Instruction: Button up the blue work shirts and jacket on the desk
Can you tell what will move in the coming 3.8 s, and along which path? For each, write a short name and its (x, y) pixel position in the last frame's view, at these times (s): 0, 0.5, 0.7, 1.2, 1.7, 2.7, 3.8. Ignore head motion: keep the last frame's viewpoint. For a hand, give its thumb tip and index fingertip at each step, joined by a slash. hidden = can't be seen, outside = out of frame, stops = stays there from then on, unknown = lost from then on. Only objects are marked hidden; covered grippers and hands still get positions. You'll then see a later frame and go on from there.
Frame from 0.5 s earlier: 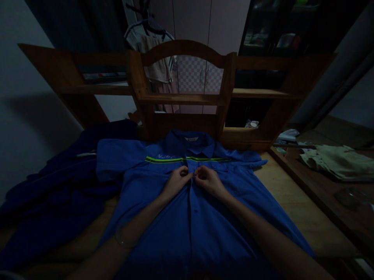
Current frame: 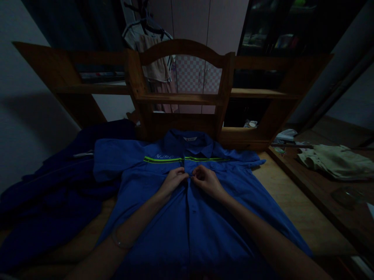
right hand: (194, 178)/(194, 175) (194, 178)/(194, 174) (195, 175)/(195, 174) (194, 173)/(195, 174) (194, 172)/(195, 174) (195, 174)/(197, 175) (200, 171)/(198, 169)

